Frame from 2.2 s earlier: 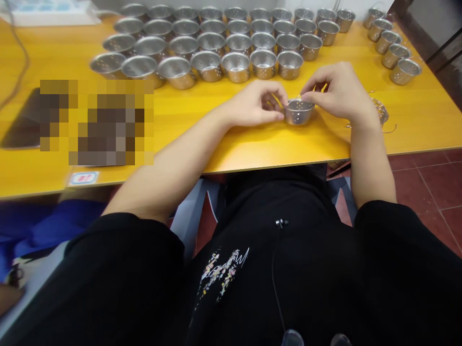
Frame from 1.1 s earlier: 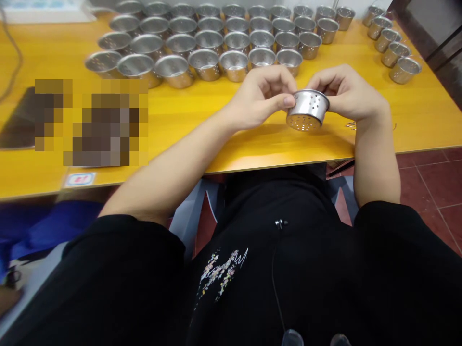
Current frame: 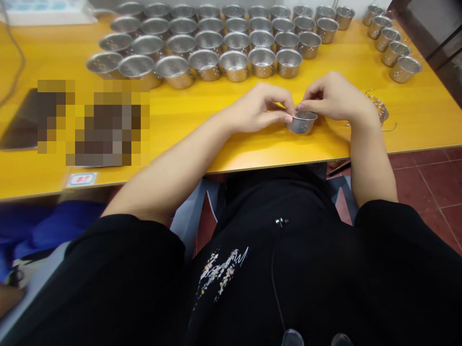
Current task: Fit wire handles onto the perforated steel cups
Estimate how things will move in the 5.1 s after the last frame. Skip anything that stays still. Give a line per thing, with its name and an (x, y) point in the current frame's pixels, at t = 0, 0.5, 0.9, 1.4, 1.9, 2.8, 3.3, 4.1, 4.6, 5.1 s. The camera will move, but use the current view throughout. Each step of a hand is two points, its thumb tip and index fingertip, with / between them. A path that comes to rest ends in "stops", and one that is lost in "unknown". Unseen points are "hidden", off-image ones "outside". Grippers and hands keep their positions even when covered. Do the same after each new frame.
perforated steel cup: (302, 121) (302, 114) (302, 114) (295, 112) stops
curved wire handle: hidden (301, 95) (298, 89) (300, 89) (301, 72) (295, 93) stops
left hand: (295, 124)/(289, 119) (295, 128)/(290, 109) (295, 130)/(298, 86) (294, 132)/(288, 116) (293, 84)/(285, 86) (298, 94)/(289, 100) (296, 99)/(293, 92) (298, 98)/(296, 93) stops
right hand: (294, 112)/(305, 110) (298, 90)/(307, 86) (304, 84)/(306, 74) (304, 88)/(305, 77) (306, 70)/(311, 59) (288, 95)/(290, 103) (288, 97)/(293, 104) (295, 95)/(296, 103) (293, 99)/(296, 105) (292, 99)/(296, 105)

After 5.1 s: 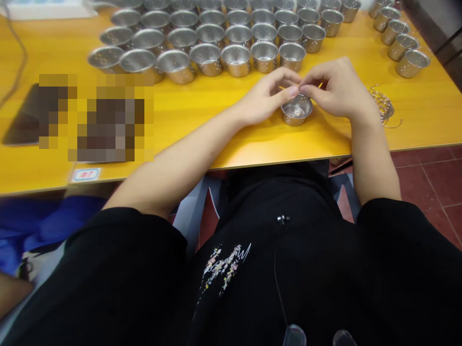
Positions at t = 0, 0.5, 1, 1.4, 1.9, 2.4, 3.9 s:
perforated steel cup: (296, 110) (296, 110) (298, 110) (300, 109) (301, 109) (302, 108) (305, 106)
left hand: (301, 93)/(300, 88) (301, 93)/(300, 89) (300, 101)/(302, 88) (303, 116)/(310, 89) (303, 116)/(316, 75) (305, 116)/(314, 73) (301, 125)/(310, 72)
right hand: (295, 94)/(299, 101) (296, 100)/(299, 100) (299, 94)/(296, 98) (295, 104)/(297, 101) (295, 109)/(289, 103) unknown

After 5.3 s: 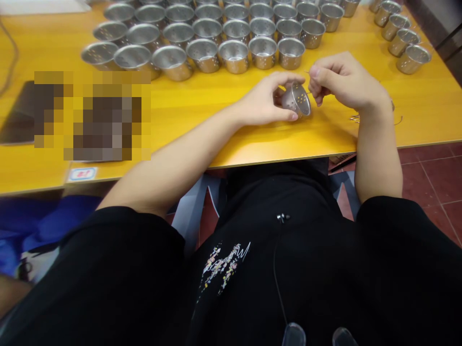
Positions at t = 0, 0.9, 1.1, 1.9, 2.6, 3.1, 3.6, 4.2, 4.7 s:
curved wire handle: (307, 77) (303, 86) (301, 89) (299, 96) (298, 99) (298, 97) (298, 94) (293, 92) (287, 94)
right hand: (296, 88)/(318, 95) (294, 93)/(314, 104) (292, 98)/(317, 107) (298, 108)/(322, 108) (300, 112)/(324, 108) (297, 110)/(322, 108) (289, 107)/(317, 106) (289, 95)/(300, 91) (286, 100)/(291, 99)

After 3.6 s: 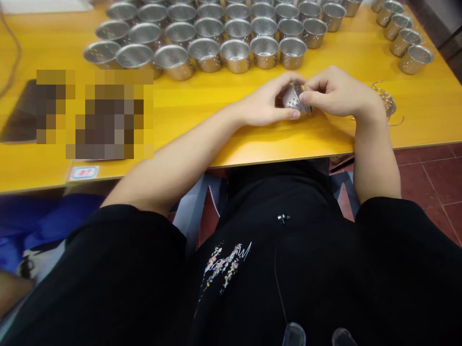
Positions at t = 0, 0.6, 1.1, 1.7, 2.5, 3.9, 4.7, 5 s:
perforated steel cup: (296, 99) (296, 100) (297, 105) (288, 100) (295, 107) (287, 98) (284, 96) (297, 112)
curved wire handle: (299, 94) (294, 92) (288, 94) (292, 103) (289, 98) (290, 97) (290, 96) (287, 101)
left hand: (297, 124)/(306, 89) (297, 124)/(307, 87) (294, 131)/(308, 89) (289, 125)/(299, 91) (293, 131)/(302, 97) (291, 124)/(297, 87) (288, 120)/(295, 86) (297, 134)/(304, 103)
right hand: (290, 107)/(319, 106) (290, 95)/(301, 91) (287, 100)/(292, 99) (291, 117)/(296, 107) (288, 106)/(293, 101) (291, 107)/(291, 101) (294, 106)/(291, 104) (290, 102)/(291, 99)

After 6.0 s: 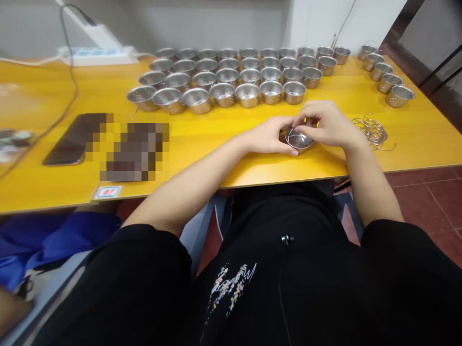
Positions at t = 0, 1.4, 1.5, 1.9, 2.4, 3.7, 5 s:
perforated steel cup: (299, 140) (293, 133) (298, 139) (289, 126) (298, 138) (292, 125) (293, 125)
curved wire handle: (291, 131) (290, 128) (290, 129) (294, 125) (290, 130) (290, 124) (294, 115)
left hand: (299, 157)/(305, 133) (296, 152)/(302, 127) (298, 156)/(304, 131) (294, 146)/(298, 118) (298, 157)/(304, 131) (302, 150)/(300, 120) (294, 146)/(296, 112)
right hand: (294, 133)/(295, 130) (292, 131)/(295, 127) (291, 131)/(295, 127) (293, 133)/(297, 130) (293, 131)/(295, 127) (290, 138)/(312, 132) (296, 115)/(294, 116)

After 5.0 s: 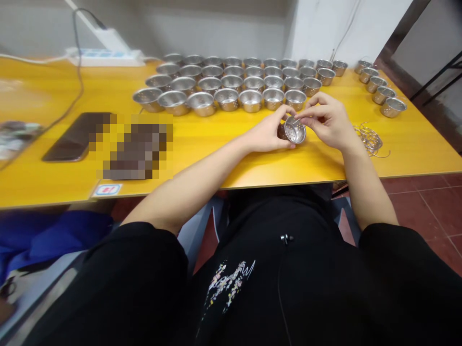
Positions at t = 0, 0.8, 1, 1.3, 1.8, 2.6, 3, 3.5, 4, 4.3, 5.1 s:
perforated steel cup: (293, 131) (293, 130) (293, 131) (292, 132) (287, 125) (282, 117) stops
curved wire handle: (295, 121) (292, 118) (299, 120) (298, 122) (291, 102) (290, 97) (288, 100) (289, 101) (291, 100) (291, 99) (290, 104)
left hand: (293, 150)/(296, 119) (296, 151)/(298, 119) (296, 150)/(298, 120) (296, 148)/(298, 121) (298, 137)/(290, 124) unknown
right hand: (296, 121)/(294, 122) (295, 118)/(293, 118) (296, 116)/(297, 117) (295, 120)/(299, 121) (279, 88)/(298, 100) (283, 88)/(302, 105) (278, 100)/(285, 107) (277, 90)/(291, 107) (281, 83)/(291, 105) (285, 83)/(291, 103) (290, 91)/(289, 107)

